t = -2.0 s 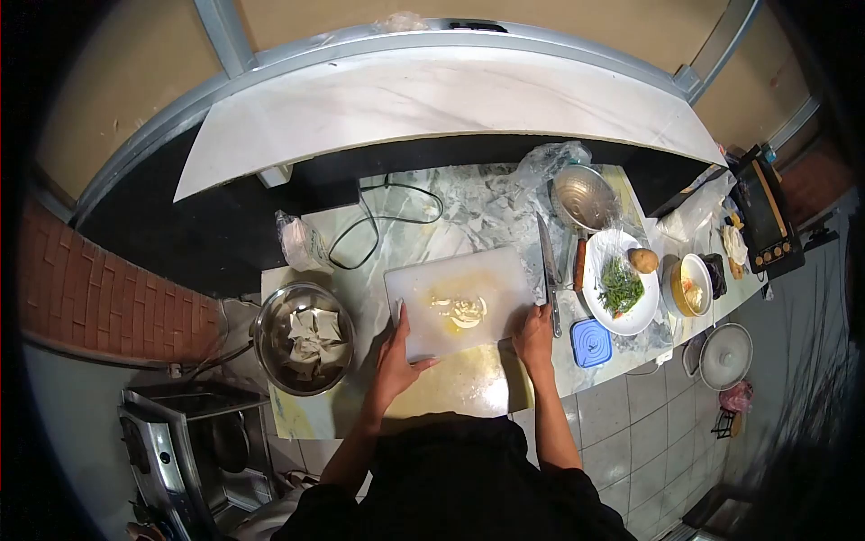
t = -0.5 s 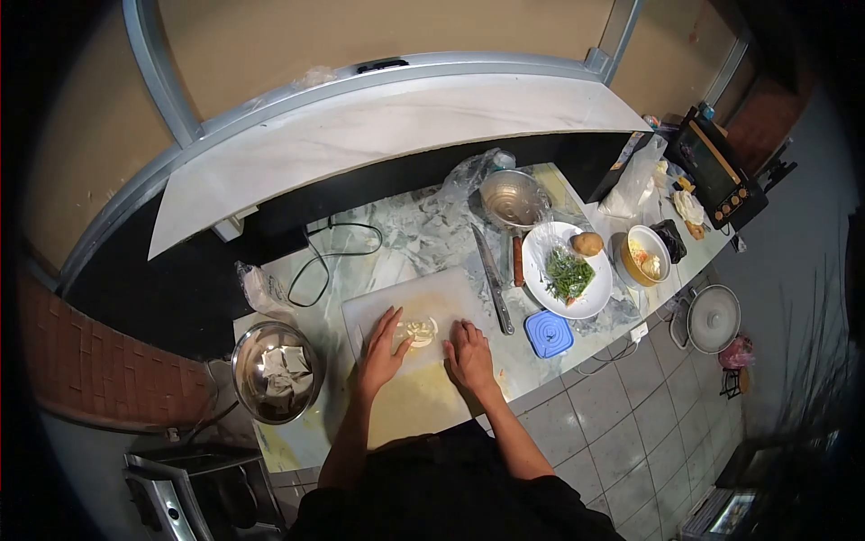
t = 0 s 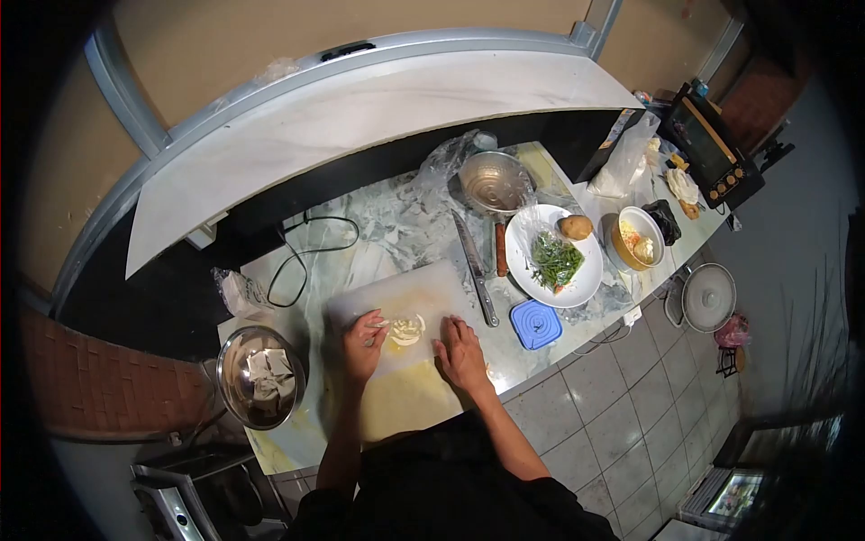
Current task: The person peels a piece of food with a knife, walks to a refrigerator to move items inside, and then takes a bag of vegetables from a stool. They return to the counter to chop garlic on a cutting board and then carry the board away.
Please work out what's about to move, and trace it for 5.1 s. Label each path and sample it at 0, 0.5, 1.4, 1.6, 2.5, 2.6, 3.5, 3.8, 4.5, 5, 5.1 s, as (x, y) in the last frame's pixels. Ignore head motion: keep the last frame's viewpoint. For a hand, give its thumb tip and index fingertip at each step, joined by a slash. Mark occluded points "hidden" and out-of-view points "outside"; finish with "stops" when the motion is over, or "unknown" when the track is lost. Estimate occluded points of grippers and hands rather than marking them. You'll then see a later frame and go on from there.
white plastic cutting board: (403, 318) (403, 318) (403, 318) (403, 318) (403, 318) (405, 321) (416, 333) (453, 348) (638, 430) (679, 505) (680, 519)
pile of garlic scraps: (406, 329) (405, 329) (405, 329) (410, 331) (404, 330) (404, 330) (414, 342) (452, 361) (643, 442) (684, 508) (686, 522)
left hand: (386, 329)/(380, 312) (370, 335)/(359, 323) (383, 323)/(377, 302) (406, 331)/(405, 314) (353, 352)/(332, 336) (353, 347)/(333, 334) (341, 333)/(344, 338) (371, 328)/(372, 330) (637, 384)/(626, 386) (707, 462)/(698, 463) (712, 477)/(705, 478)
right hand: (440, 342)/(450, 319) (442, 345)/(449, 319) (444, 349)/(452, 321) (444, 348)/(452, 321) (473, 328)/(480, 314) (467, 327)/(478, 318) (484, 335)/(488, 349) (526, 360)/(512, 371) (661, 470)/(650, 469) outside/(669, 537) outside

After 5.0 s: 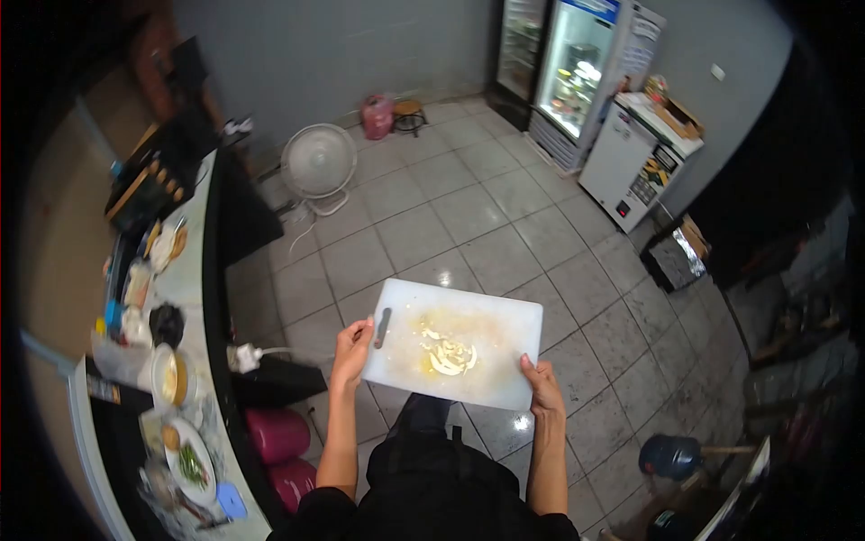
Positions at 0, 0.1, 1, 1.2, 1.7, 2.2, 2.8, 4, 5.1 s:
white plastic cutting board: (454, 344) (501, 315) (734, 325) (741, 323) (773, 329) (790, 370) (798, 406) (798, 408) (800, 413)
pile of garlic scraps: (449, 353) (496, 325) (731, 325) (737, 320) (771, 329) (788, 369) (796, 404) (797, 408) (800, 411)
left hand: (372, 318)/(380, 324) (421, 280)/(424, 288) (730, 277)/(726, 277) (753, 292)/(754, 285) (779, 323)/(781, 319) (799, 358)/(800, 359) (802, 384)/(798, 388) (801, 392)/(797, 394) (803, 397)/(800, 400)
right hand: (524, 357)/(509, 363) (561, 342)/(546, 345) (740, 365)/(734, 360) (745, 357)/(739, 352) (775, 357)/(769, 353) (789, 393)/(786, 391) (794, 426)/(792, 424) (795, 423)/(797, 419) (806, 414)/(806, 410)

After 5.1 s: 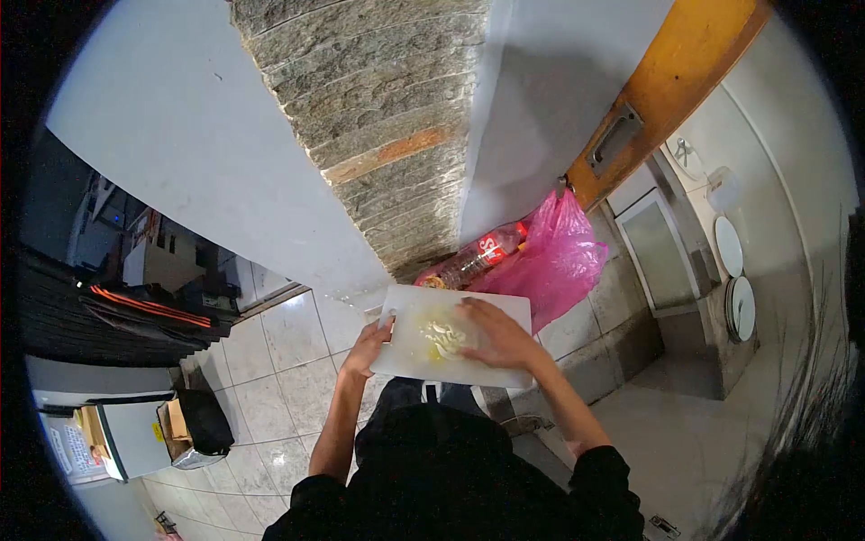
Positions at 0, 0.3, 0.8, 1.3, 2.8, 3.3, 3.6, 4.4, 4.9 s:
white plastic cutting board: (453, 335) (449, 336) (444, 335) (442, 336) (402, 344) (398, 343) (402, 345) (431, 335) (444, 339)
pile of garlic scraps: (445, 335) (438, 339) (430, 336) (445, 338) (496, 261) hidden hidden hidden hidden
left hand: (392, 318)/(404, 319) (389, 315)/(402, 316) (386, 317)/(396, 316) (383, 319)/(394, 317) (353, 324)/(365, 323) (346, 323)/(358, 323) (347, 326)/(359, 325) (376, 312)/(386, 311) (388, 315)/(399, 312)
right hand: (462, 344)/(463, 304) (433, 362)/(420, 328) (429, 345)/(428, 335) (441, 340)/(446, 337) (513, 258)/(508, 259) (493, 262)/(499, 252) (492, 272)/(487, 259) (443, 344)/(443, 339) (426, 340)/(430, 320)

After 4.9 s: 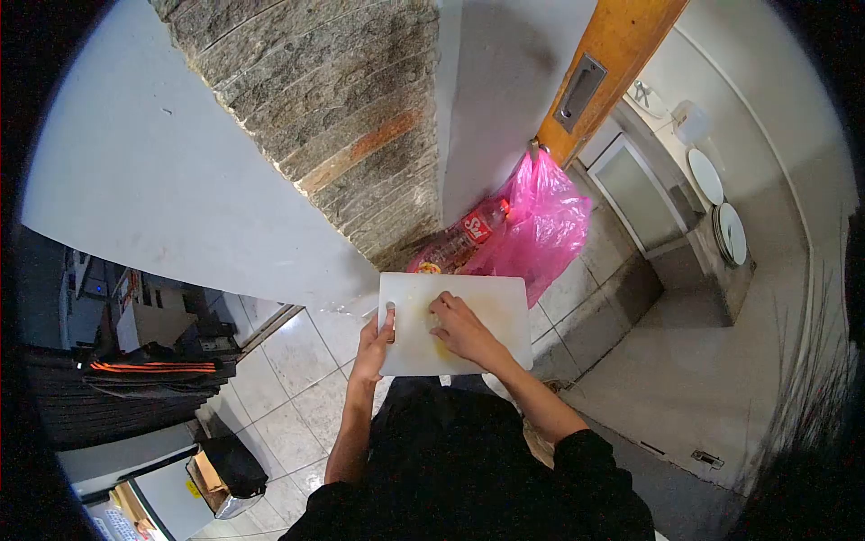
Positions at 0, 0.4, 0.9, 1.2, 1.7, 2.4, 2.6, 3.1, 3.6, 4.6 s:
white plastic cutting board: (451, 325) (446, 332) (426, 340) (426, 334) (444, 328) (441, 335) (437, 343) (430, 371) (367, 398) (249, 540)
left hand: (391, 314)/(400, 309) (386, 323)/(396, 317) (365, 345)/(373, 339) (365, 340)/(375, 338) (386, 330)/(395, 326) (382, 340)/(389, 335) (372, 348)/(384, 346) (369, 394)/(376, 386) (311, 422)/(320, 411) outside
right hand: (434, 330)/(433, 309) (445, 325)/(442, 321) (468, 252)/(461, 249) (452, 329)/(452, 308) (439, 329)/(441, 321) (454, 331)/(453, 329) (463, 280)/(465, 277) (456, 253)/(458, 249) (384, 388)/(381, 368) (198, 514)/(192, 507)

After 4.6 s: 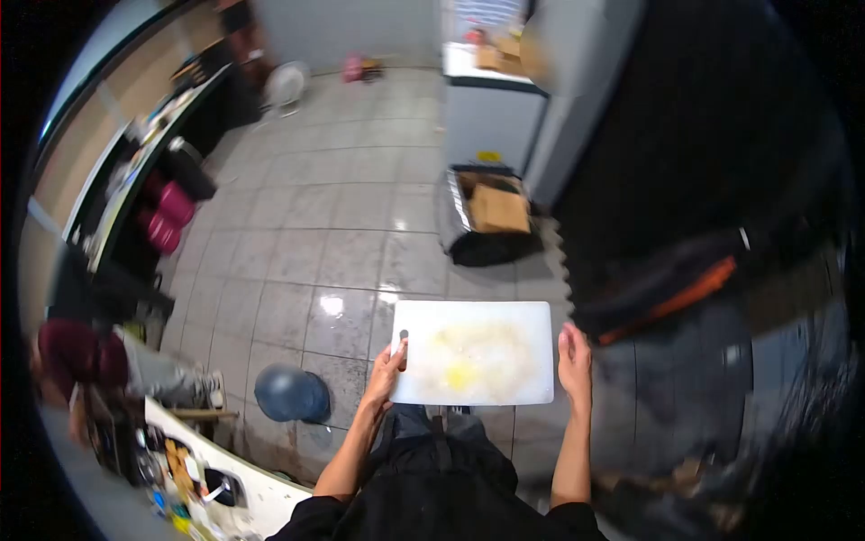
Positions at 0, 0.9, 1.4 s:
white plastic cutting board: (473, 353) (263, 174) (217, 148)
left hand: (401, 347)/(409, 341) (225, 192)/(235, 191) (192, 169)/(196, 170)
right hand: (564, 336)/(572, 324) (304, 142)/(302, 148) (240, 119)/(243, 124)

